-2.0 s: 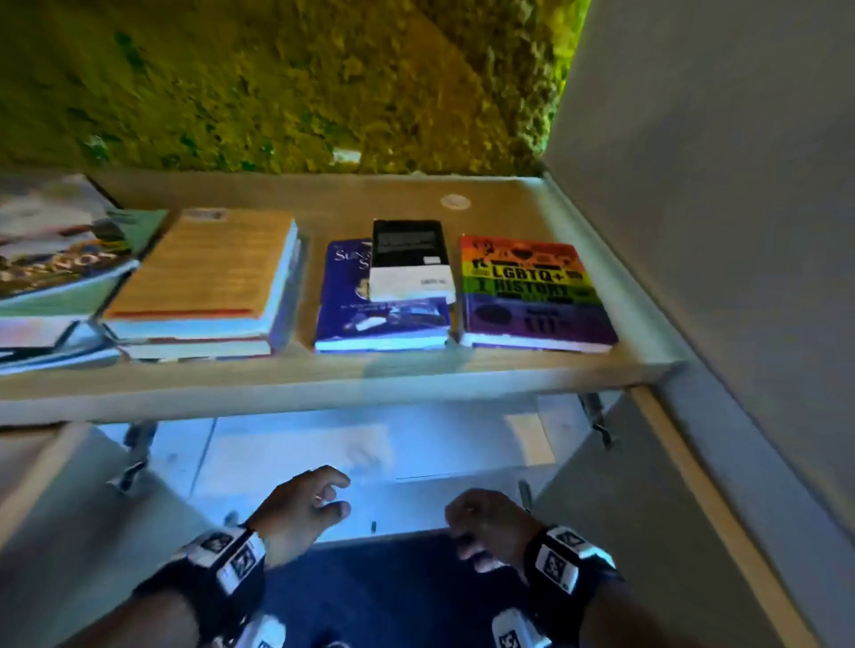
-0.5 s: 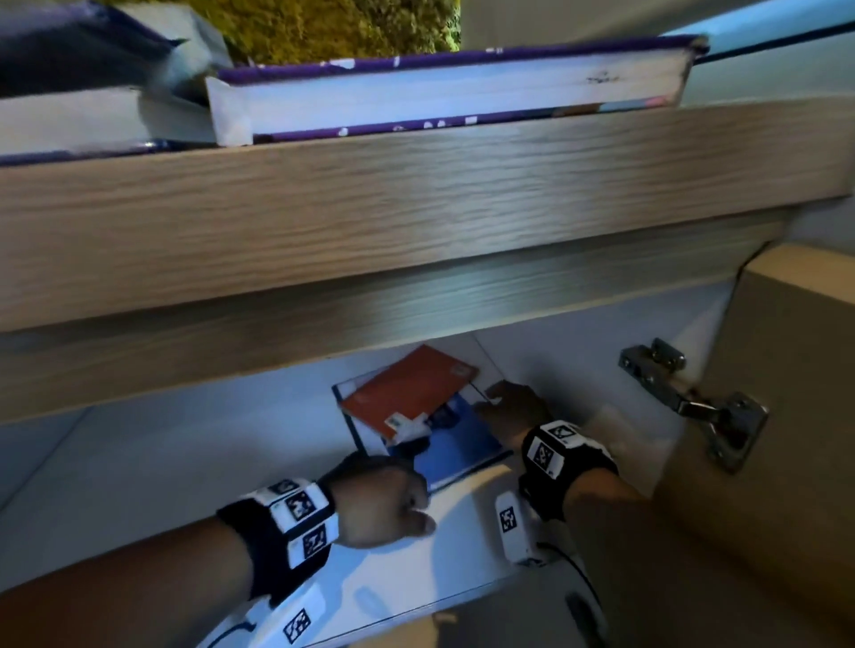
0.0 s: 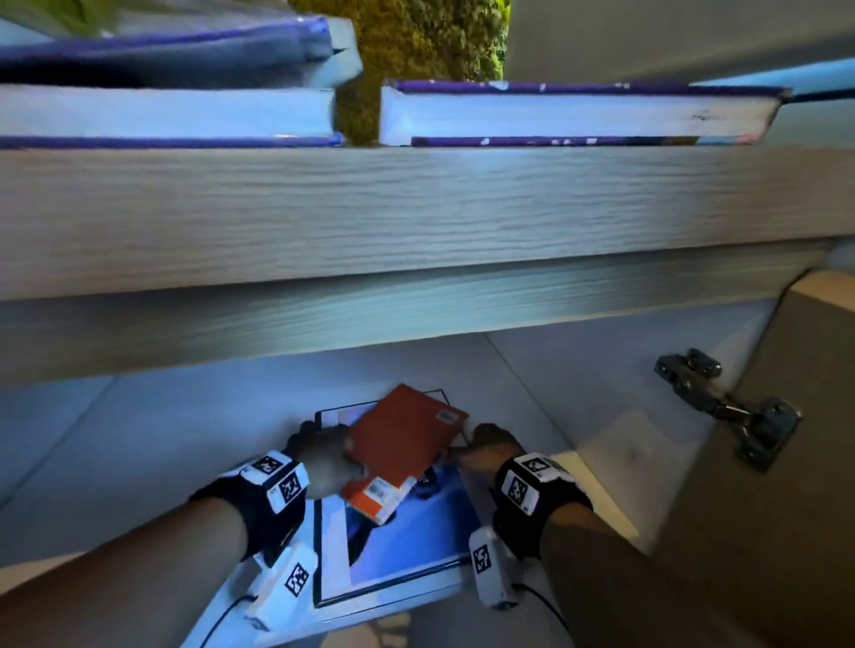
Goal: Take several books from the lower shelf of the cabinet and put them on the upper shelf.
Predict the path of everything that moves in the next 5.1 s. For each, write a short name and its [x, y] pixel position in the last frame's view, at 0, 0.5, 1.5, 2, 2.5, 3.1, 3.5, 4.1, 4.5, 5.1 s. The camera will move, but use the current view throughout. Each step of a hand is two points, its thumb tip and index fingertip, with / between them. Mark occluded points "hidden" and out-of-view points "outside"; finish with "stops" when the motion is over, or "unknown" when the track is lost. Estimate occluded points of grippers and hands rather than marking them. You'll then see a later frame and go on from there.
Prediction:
orange paperback book: [403, 445] [363, 481] [373, 551] [230, 537] hidden hidden hidden hidden hidden hidden
black-framed blue picture: [398, 518] [358, 584] outside hidden hidden hidden hidden hidden hidden hidden
left hand: [372, 473]/[347, 469] [327, 470]/[299, 469] [337, 518]/[333, 522] [189, 589]/[220, 643] unknown
right hand: [448, 449]/[462, 448] [403, 491]/[414, 483] [417, 558]/[484, 532] [422, 589]/[412, 580] unknown

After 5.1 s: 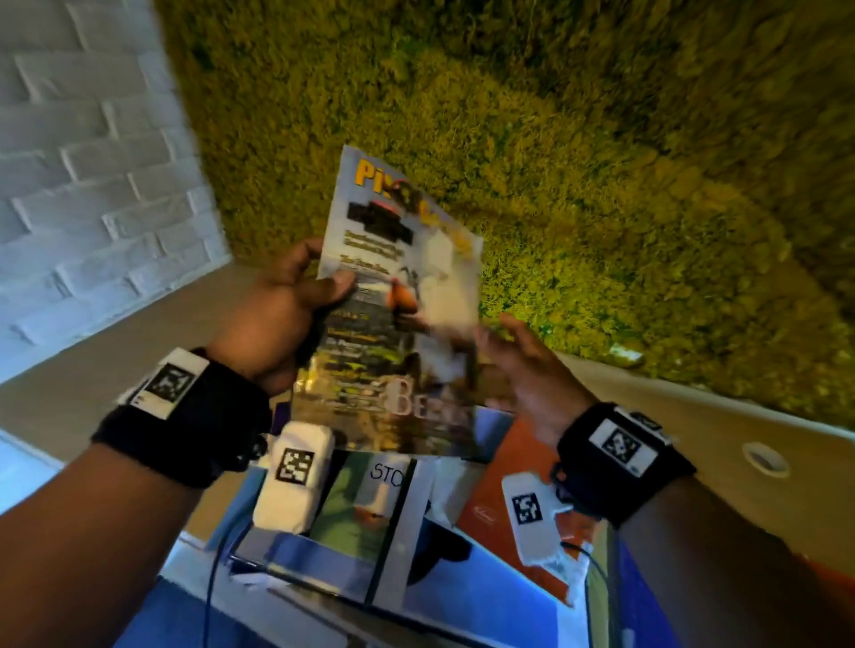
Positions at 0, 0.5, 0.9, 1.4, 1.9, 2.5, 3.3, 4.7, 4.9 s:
glossy Bernos magazine: [394, 314] [528, 515] [523, 522] [505, 612] stops
green Frida Kahlo book: [361, 505] [361, 505] [389, 489] [377, 380] [499, 474] [549, 433] stops
black-framed blue picture: [361, 373] [361, 373] [361, 373] [361, 373] [361, 373] [369, 416] [439, 402] [428, 451] [361, 420]
black-framed blue picture: [301, 559] [301, 559] [301, 559] [301, 559] [301, 559] [301, 559] [324, 517] [311, 442] [245, 400]
left hand: [345, 281]/[351, 258] [423, 475]/[420, 451] [376, 457]/[357, 393] [343, 345]/[337, 336] [459, 449]/[444, 428] [336, 411]/[299, 363] [356, 389]/[370, 397] [312, 420]/[306, 427] [295, 356]/[293, 377]
right hand: [474, 335]/[476, 321] [580, 477]/[569, 462] [540, 425]/[547, 424] [486, 468]/[486, 470] [557, 397]/[554, 405] [506, 459]/[540, 424] [508, 407]/[502, 399] [490, 447]/[476, 437] [433, 427]/[426, 416]

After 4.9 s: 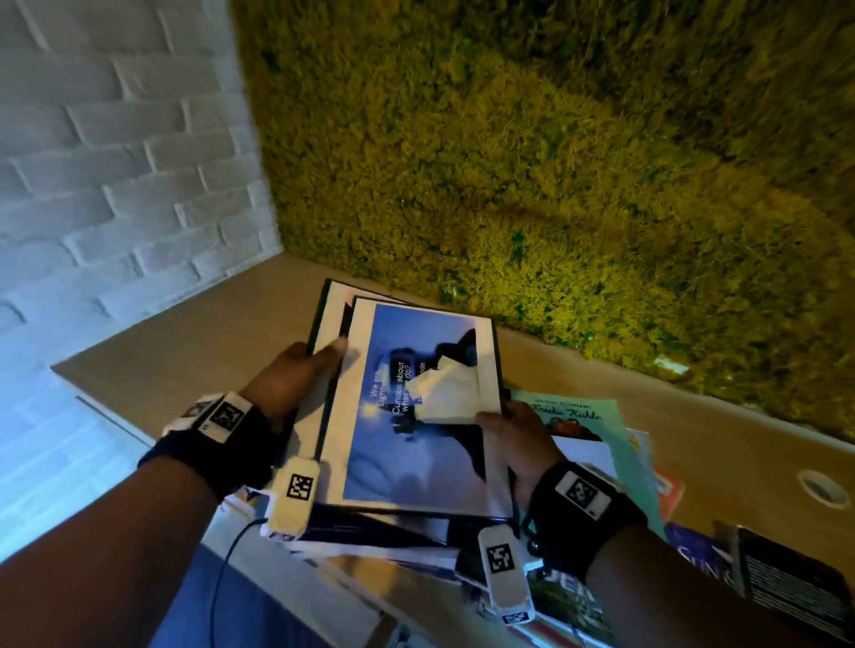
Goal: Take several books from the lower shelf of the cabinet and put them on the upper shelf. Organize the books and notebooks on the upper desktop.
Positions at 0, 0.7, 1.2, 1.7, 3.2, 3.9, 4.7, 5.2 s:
black-framed blue picture: [417, 405] [229, 307] [206, 350] [229, 402] [199, 400] stops
black-framed blue picture: [321, 374] [204, 219] [187, 260] hidden hidden hidden hidden hidden
IELTS Prep Plus book: [337, 420] [337, 420] [337, 420] [337, 420] [438, 450] [294, 416] [360, 393] [360, 393]
6 Practice Tests for IELTS book: hidden hidden hidden hidden [365, 379] [365, 379] [365, 379] [391, 407]
red notebook: hidden hidden hidden hidden hidden [447, 418] [438, 460] [448, 477]
white illustrated booklet: hidden hidden hidden hidden hidden [484, 445] [503, 444] [513, 443]
left hand: [350, 343]/[345, 362] [179, 332]/[151, 318] [159, 399]/[136, 358] [189, 402]/[183, 381] [411, 428]/[410, 404] [239, 408]/[252, 384] [414, 457]/[392, 465] [391, 446]/[386, 437]
right hand: [475, 422]/[468, 410] [312, 329]/[307, 319] [261, 369]/[278, 373] [264, 417]/[272, 419] [479, 435]/[491, 409] [331, 407]/[329, 389] [456, 455]/[483, 446] [480, 456]/[511, 449]

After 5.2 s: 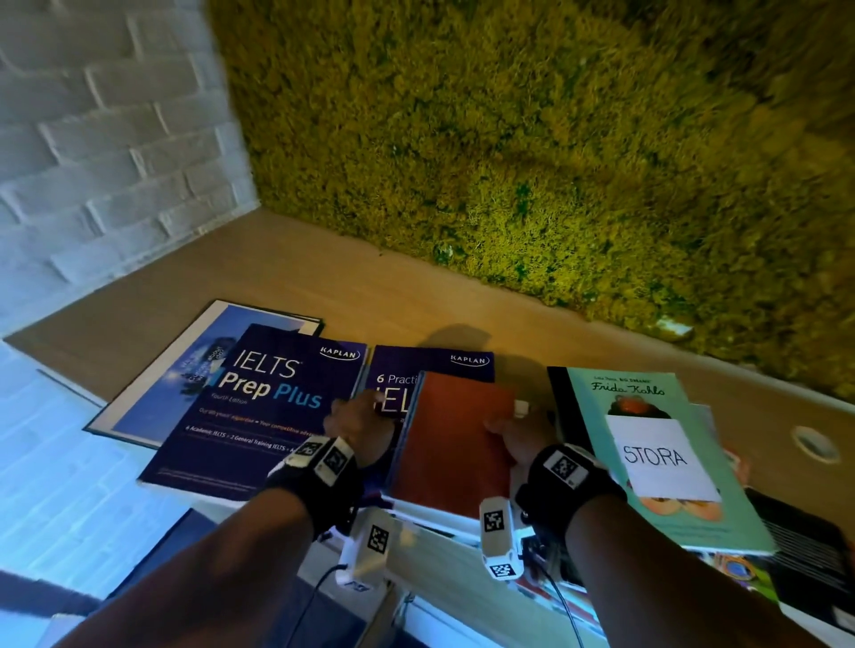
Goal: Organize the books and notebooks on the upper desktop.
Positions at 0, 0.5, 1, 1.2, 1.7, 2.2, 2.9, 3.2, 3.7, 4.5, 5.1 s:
6 Practice Tests for IELTS book: [401, 381] [390, 397] [254, 403] [247, 409] [297, 451] stops
red notebook: [452, 445] [460, 445] [454, 446] [456, 436] [449, 435] [456, 426] [477, 403] [487, 400] [485, 397] [430, 455] [430, 455]
blue spiral notebook: [369, 423] [369, 423] [369, 423] [369, 423] [369, 423] [369, 423] [382, 424] [404, 430] [429, 446] [403, 320] [503, 368]
left hand: [394, 417]/[386, 407] [392, 393]/[382, 392] [217, 374]/[210, 388] [215, 387]/[206, 395] [293, 392]/[290, 370] [400, 444]/[410, 434] [431, 466]/[424, 437] [453, 445]/[446, 436] [416, 421]/[405, 391] [367, 311]/[375, 285] [439, 382]/[409, 355]
right hand: [485, 423]/[514, 415] [496, 426]/[518, 414] [487, 409]/[515, 405] [489, 406]/[523, 396] [415, 400]/[416, 394] [409, 452]/[441, 414] [429, 430]/[426, 433] [457, 415]/[448, 416] [502, 383]/[495, 366] [481, 343]/[450, 363] [524, 366]/[513, 358]

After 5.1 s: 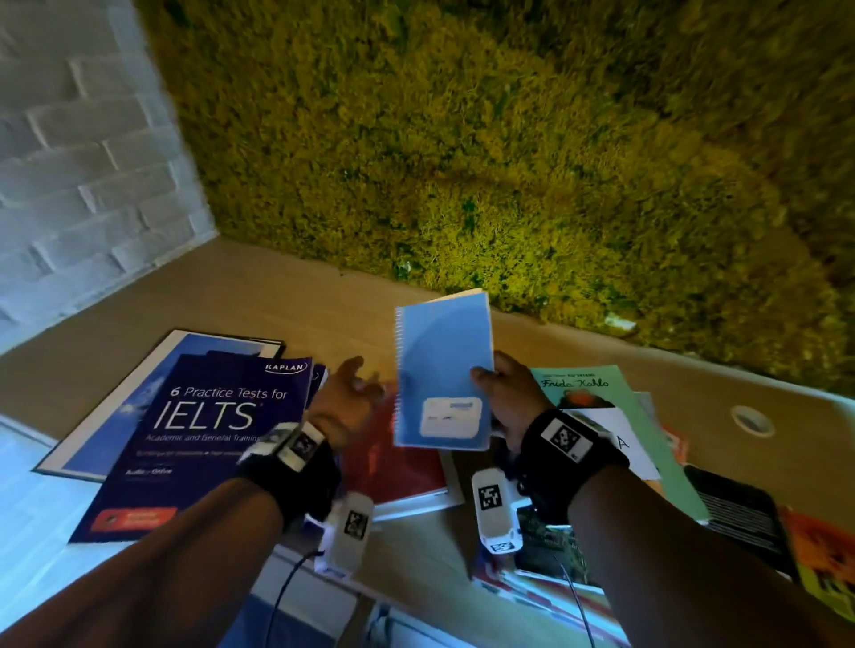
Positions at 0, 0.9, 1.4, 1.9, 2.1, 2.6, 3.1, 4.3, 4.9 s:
red notebook: [390, 461] [370, 361] [403, 324] [395, 458] [379, 456] hidden hidden hidden hidden
blue spiral notebook: [444, 371] [465, 420] [503, 396] [507, 388] [453, 413] [416, 384] [495, 390] [432, 443] [408, 479]
white illustrated booklet: [421, 505] [421, 505] [421, 505] [421, 505] [421, 505] [421, 505] [395, 453] [390, 535] [427, 414]
left hand: [393, 391]/[365, 369] [343, 332]/[346, 344] [341, 348]/[352, 328] [356, 463]/[372, 474] [363, 428]/[370, 445] [372, 373]/[383, 373] [369, 458]/[349, 412] [365, 465]/[353, 452] [378, 452]/[361, 445]
right hand: [471, 370]/[461, 363] [483, 407]/[475, 405] [521, 389]/[516, 390] [535, 384]/[529, 376] [485, 398]/[474, 391] [440, 389]/[437, 376] [506, 387]/[509, 377] [452, 428]/[446, 415] [418, 474]/[444, 447]

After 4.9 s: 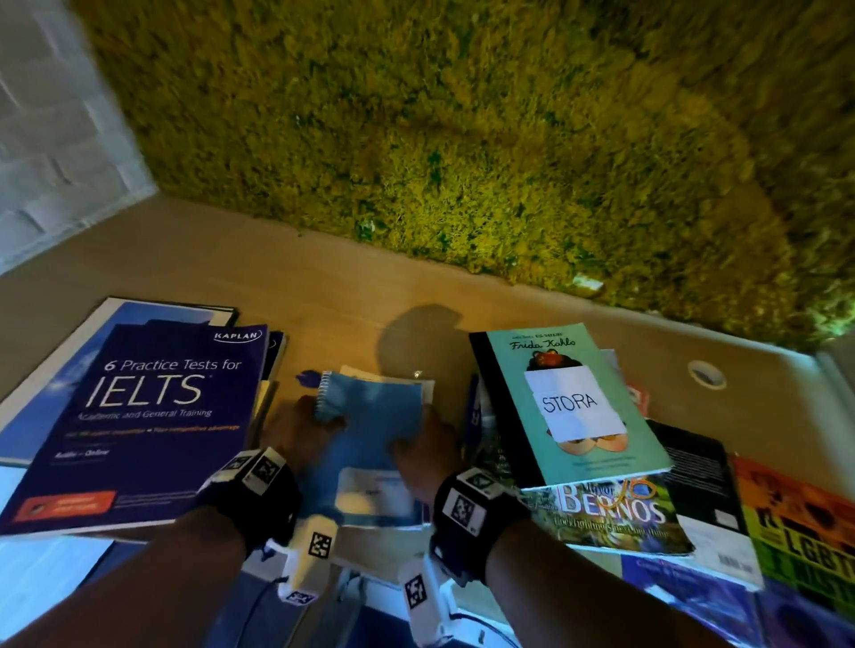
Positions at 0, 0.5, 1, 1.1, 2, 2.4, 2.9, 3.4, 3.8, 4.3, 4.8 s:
IELTS Prep Plus book: [275, 350] [275, 350] [275, 350] [276, 348] [343, 337] [335, 344] [321, 328] [313, 451] [328, 425] [326, 459] [251, 456]
6 Practice Tests for IELTS book: [144, 421] [144, 421] [125, 410] [123, 410] [192, 387] [175, 368] [125, 373] [183, 391] [228, 400] [240, 400] [213, 375]
blue spiral notebook: [369, 448] [379, 442] [333, 394] stops
white illustrated booklet: [394, 379] [419, 373] [419, 373] [419, 373] hidden hidden hidden hidden hidden hidden hidden
Meat Dishes cookbook: hidden [264, 414] [264, 414] [186, 531] [256, 505] [253, 493] [339, 377] [394, 373] [439, 397] [382, 447] [399, 416]
left hand: [344, 420]/[326, 413] [372, 408]/[336, 376] [130, 409]/[105, 438] [142, 417]/[124, 431] [211, 413]/[211, 395] [178, 379]/[189, 361] [268, 495]/[281, 382] [266, 497]/[282, 442] [285, 502]/[303, 446] [233, 418]/[225, 414] [219, 355]/[225, 370]
right hand: [385, 440]/[412, 411] [393, 442]/[419, 403] [231, 432]/[239, 448] [227, 421]/[233, 438] [273, 413]/[293, 383] [310, 364]/[295, 379] [334, 368]/[322, 377] [437, 326]/[433, 329] [485, 347]/[472, 349] [392, 384]/[431, 368] [255, 483]/[282, 404]

